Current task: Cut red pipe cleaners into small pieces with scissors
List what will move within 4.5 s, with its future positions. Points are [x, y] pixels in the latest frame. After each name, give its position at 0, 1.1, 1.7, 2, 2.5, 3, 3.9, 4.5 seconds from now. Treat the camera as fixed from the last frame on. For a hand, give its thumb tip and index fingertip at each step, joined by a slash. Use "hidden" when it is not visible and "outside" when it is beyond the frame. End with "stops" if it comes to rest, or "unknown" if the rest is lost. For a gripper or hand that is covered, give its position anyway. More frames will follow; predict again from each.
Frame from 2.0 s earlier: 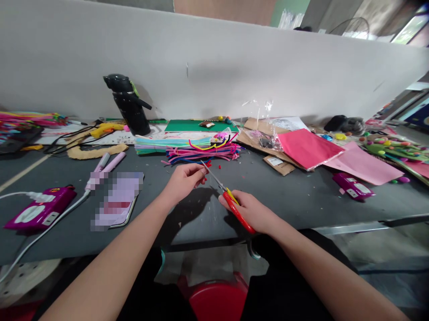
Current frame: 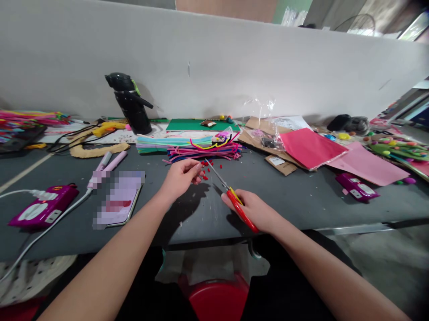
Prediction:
left hand: [205, 165]/[204, 168] [208, 170]/[204, 161] [209, 169]/[205, 163] [210, 169]/[209, 176] stops

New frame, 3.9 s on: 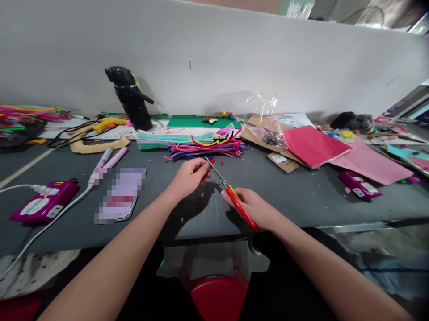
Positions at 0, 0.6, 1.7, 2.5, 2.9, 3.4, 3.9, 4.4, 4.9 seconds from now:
red and yellow handled scissors: [230, 190] [230, 189] [230, 188] [230, 190] [231, 189] [230, 190] [230, 187] [237, 183] [233, 188]
right hand: [224, 197]/[235, 206] [224, 198]/[236, 205] [224, 195]/[239, 203] [223, 198]/[234, 207] [223, 197]/[234, 207] [223, 196]/[236, 208] [224, 191]/[239, 202] [231, 187]/[239, 199] [226, 195]/[237, 204]

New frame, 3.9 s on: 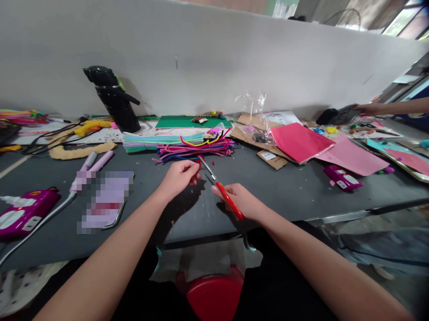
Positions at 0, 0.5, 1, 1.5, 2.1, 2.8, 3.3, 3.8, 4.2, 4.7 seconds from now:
left hand: [203, 165]/[201, 173] [200, 166]/[199, 171] [196, 161]/[195, 166] [195, 161]/[194, 167] [198, 161]/[196, 171] [199, 162]/[199, 170] [195, 162]/[196, 168] [199, 165]/[198, 168] [201, 164]/[199, 169] [199, 169]/[198, 176]

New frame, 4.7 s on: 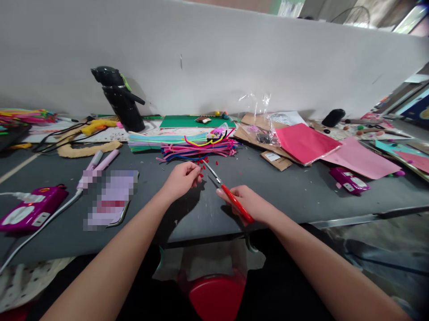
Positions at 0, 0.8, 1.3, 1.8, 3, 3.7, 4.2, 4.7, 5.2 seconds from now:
red and yellow handled scissors: [225, 189] [243, 169] stops
left hand: [203, 169]/[201, 176] [192, 164]/[192, 163] [189, 162]/[191, 159] [193, 162]/[195, 163] [207, 158]/[210, 153] [200, 158]/[197, 163] [160, 148]/[158, 152] [186, 167]/[190, 165] [183, 165]/[189, 164]
right hand: [218, 194]/[234, 207] [233, 166]/[232, 165] [206, 151]/[206, 154] [202, 153]/[203, 152] [206, 153]/[212, 157] [206, 155]/[214, 162] [203, 155]/[205, 157] unknown

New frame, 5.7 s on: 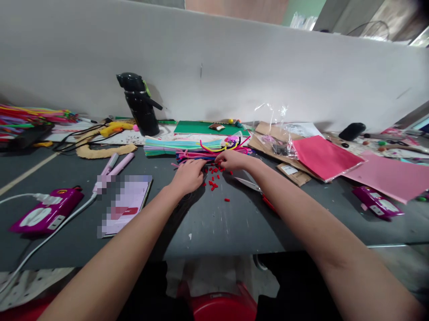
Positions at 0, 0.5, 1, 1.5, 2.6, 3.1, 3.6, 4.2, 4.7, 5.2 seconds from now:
pink mini hair straightener: [112, 170] [112, 170] [112, 170] [112, 170] [112, 170] [112, 170] [128, 165] [153, 158] [229, 184] [235, 192]
pile of small red pipe cleaner pieces: [214, 180] [213, 180] [217, 183] [216, 183] [220, 191] stops
left hand: [199, 172]/[208, 163] [202, 177]/[202, 174] [201, 174]/[207, 170] [204, 183]/[214, 182] [187, 198]/[195, 202] [195, 210]/[204, 214] unknown
right hand: [224, 165]/[214, 164] [220, 170]/[212, 170] [233, 164]/[224, 165] [226, 176]/[219, 179] [232, 202]/[233, 198] [231, 194]/[230, 194] [241, 220]/[242, 226] [238, 238]/[242, 244] [250, 237]/[237, 228] [245, 234]/[234, 229]

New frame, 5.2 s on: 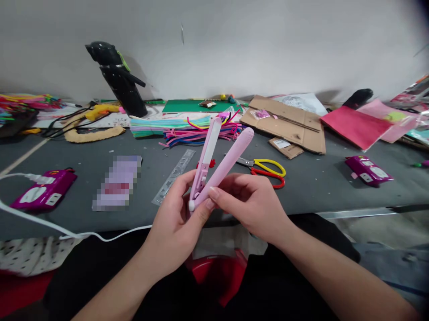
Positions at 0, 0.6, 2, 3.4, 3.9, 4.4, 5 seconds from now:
pink mini hair straightener: [217, 163] [210, 176] [207, 178] [224, 190] [226, 190] [221, 184] [225, 191]
left hand: [213, 200]/[208, 172] [200, 204]/[205, 184] [193, 200]/[199, 182] [192, 217]/[205, 197] [193, 216]/[206, 195] [195, 214]/[204, 188] [195, 215]/[204, 198]
right hand: [212, 193]/[205, 191] [208, 208]/[200, 206] [206, 203]/[200, 198] [202, 219]/[195, 185] [204, 218]/[197, 185] [202, 215]/[194, 187] [201, 225]/[191, 194]

